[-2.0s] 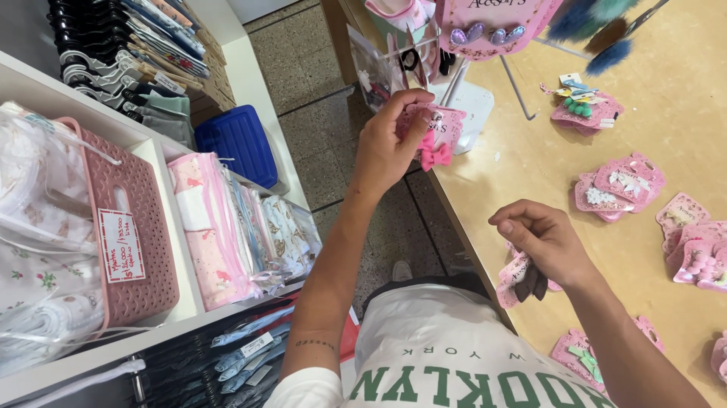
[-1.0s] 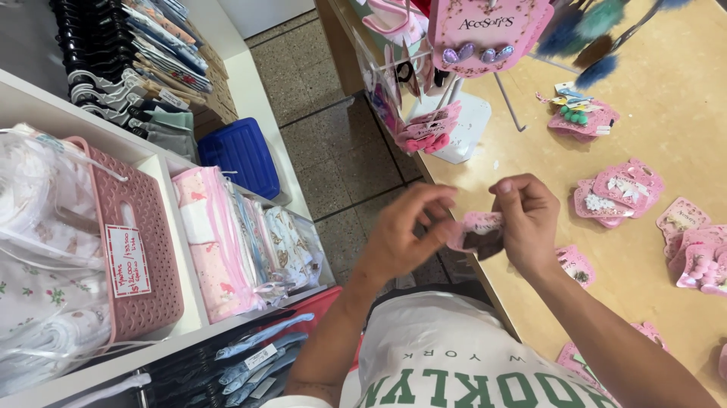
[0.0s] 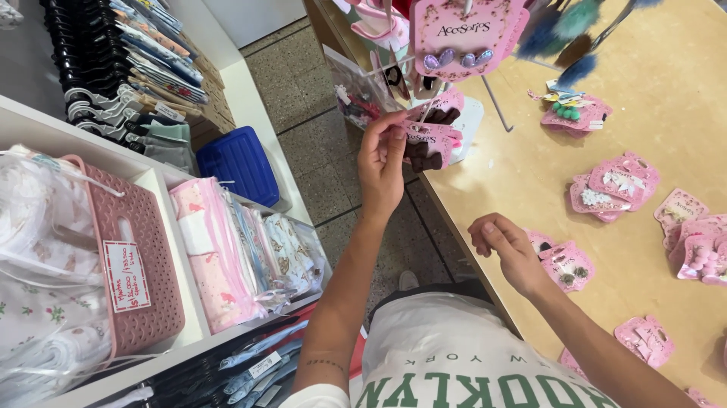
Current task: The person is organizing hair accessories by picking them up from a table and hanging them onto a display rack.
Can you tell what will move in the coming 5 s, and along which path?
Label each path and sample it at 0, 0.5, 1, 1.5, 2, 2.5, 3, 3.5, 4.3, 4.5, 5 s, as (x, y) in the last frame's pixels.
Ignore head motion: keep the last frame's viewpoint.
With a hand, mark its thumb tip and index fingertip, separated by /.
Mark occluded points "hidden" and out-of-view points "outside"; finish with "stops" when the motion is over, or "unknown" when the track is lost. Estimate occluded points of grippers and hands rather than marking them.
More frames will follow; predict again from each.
pink card with dark brown bows: (429, 146) (426, 134) (436, 123) (435, 115) (435, 116) (434, 124) stops
pink card with olive green flower clips: (568, 267) (568, 267) (568, 267) (568, 267) (568, 267) (568, 267) (568, 267) (563, 264) (590, 285) (600, 283) (562, 289)
left hand: (399, 130)/(402, 110) (405, 126)/(410, 114) (421, 142)/(418, 120) (431, 151)/(418, 121) (428, 153)/(413, 110) (431, 197)/(412, 158) (487, 276)/(487, 254) (523, 272)/(525, 231) (520, 270)/(528, 242) (530, 283)/(525, 245) (537, 302)/(530, 254)
right hand: (487, 224)/(470, 232) (478, 244)/(467, 252) (477, 251)/(468, 256) (441, 144)/(475, 87) (440, 125)/(454, 106) (477, 203)/(483, 185) (566, 261)/(592, 228) (538, 280)/(560, 241) (593, 272)/(608, 254) (612, 271)/(623, 255) (553, 279)/(567, 260)

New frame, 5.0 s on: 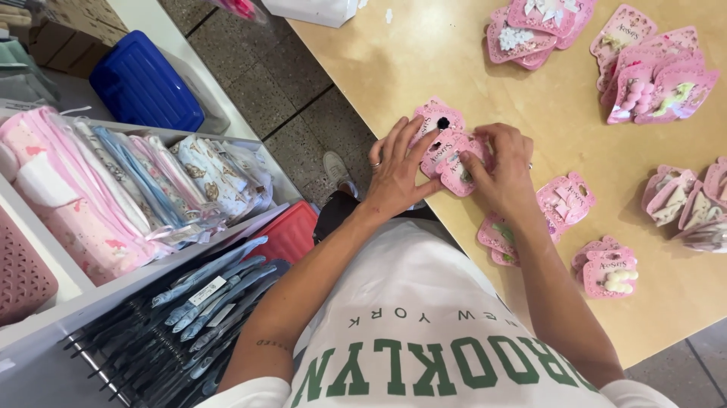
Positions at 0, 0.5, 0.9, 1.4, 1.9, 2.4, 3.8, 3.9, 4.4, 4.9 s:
pink card with black flower clips: (437, 121) (429, 127) (427, 131) (402, 143) (383, 148) (382, 151) (387, 168) (386, 168) (386, 168) (397, 158)
pink card with blue flower clips: (444, 150) (434, 152) (459, 126) (417, 160) (397, 164) (399, 156) (404, 166) (401, 167) (399, 168) (418, 157)
pink card with olive green flower clips: (462, 167) (463, 156) (488, 133) (443, 160) (428, 165) (435, 163) (442, 173) (440, 173) (436, 175) (447, 171)
left hand: (449, 184)/(437, 131) (445, 181)/(423, 123) (424, 146)/(399, 107) (397, 154)/(369, 136) (382, 157)/(376, 147) (387, 156)/(387, 142) (379, 146)/(402, 131) (382, 147)/(401, 131) (380, 146)/(384, 125) (369, 142)/(375, 117)
right hand: (461, 155)/(478, 130) (456, 151)/(461, 123) (480, 127)/(492, 100) (435, 153)/(437, 130) (419, 160)/(421, 136) (431, 150)/(435, 128) (436, 162)/(442, 140) (434, 163)/(441, 141) (431, 163)/(436, 142) (451, 153)/(449, 138)

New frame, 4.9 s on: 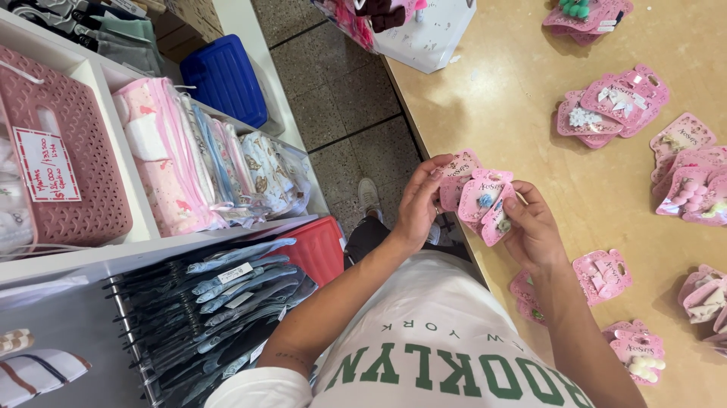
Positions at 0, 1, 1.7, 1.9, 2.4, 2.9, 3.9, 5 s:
pink card with dark red flower clips: (458, 172) (465, 158) (470, 35) (470, 36) (472, 36) (461, 36) (451, 25) hidden
pink card with black flower clips: (453, 195) (481, 187) (482, 184) (484, 181) (485, 181) (483, 183) (475, 107) (467, 32)
pink card with blue flower clips: (483, 196) (518, 194) (516, 195) (517, 193) (520, 193) (517, 195) (524, 192) (507, 202)
pink card with olive green flower clips: (499, 218) (523, 225) (526, 227) (526, 225) (529, 224) (527, 227) (530, 225) (519, 233)
left hand: (438, 173)/(447, 154) (449, 160)/(453, 134) (449, 24)/outside (445, 22)/outside (446, 23)/outside (438, 24)/outside (447, 100)/(452, 80) (441, 29)/(439, 14)
right hand: (506, 202)/(507, 189) (532, 199)/(521, 185) (535, 204)/(528, 187) (539, 200)/(528, 185) (539, 200)/(528, 182) (537, 203)/(526, 187) (542, 200)/(530, 184) (529, 209)/(524, 192)

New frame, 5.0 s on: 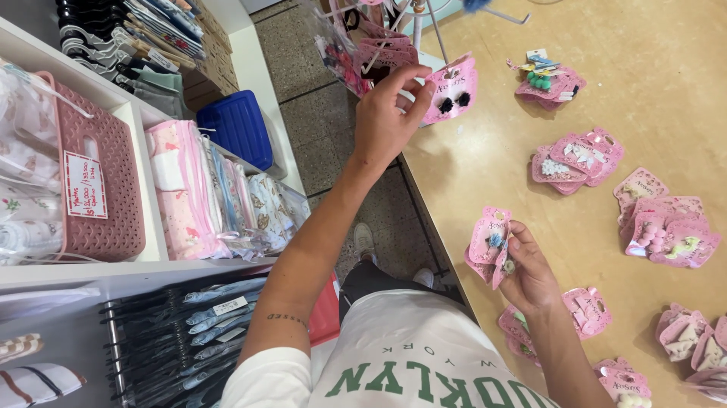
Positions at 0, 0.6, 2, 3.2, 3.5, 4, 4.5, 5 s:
pink card with blue flower clips: (491, 236) (482, 222) (517, 215) (468, 144) (452, 96) (438, 90) hidden hidden
pink card with olive flower clips: (479, 264) (464, 244) (443, 91) (444, 89) hidden hidden hidden hidden
pink card with olive green flower clips: (503, 264) (493, 253) (513, 248) (498, 241) (498, 249) (486, 225) (449, 87) (443, 85)
left hand: (430, 88)/(428, 77) (460, 223)/(466, 211) (428, 110)/(424, 65) (453, 153)/(451, 137) (432, 99)/(428, 62) (418, 107)/(418, 78) (436, 82)/(446, 57) (428, 93)/(435, 70)
right hand: (510, 242)/(506, 227) (505, 231)/(505, 219) (536, 233)/(535, 229) (516, 231)/(516, 227) (516, 240)/(516, 234) (508, 213)/(507, 210) (469, 76)/(477, 71) (478, 241)/(483, 237)

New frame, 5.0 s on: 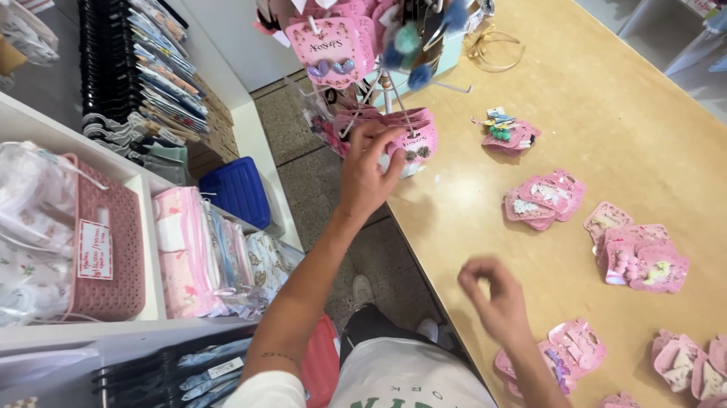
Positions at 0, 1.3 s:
left hand: (399, 150)/(402, 131) (452, 292)/(455, 281)
right hand: (462, 279)/(467, 274) (428, 353)/(421, 362)

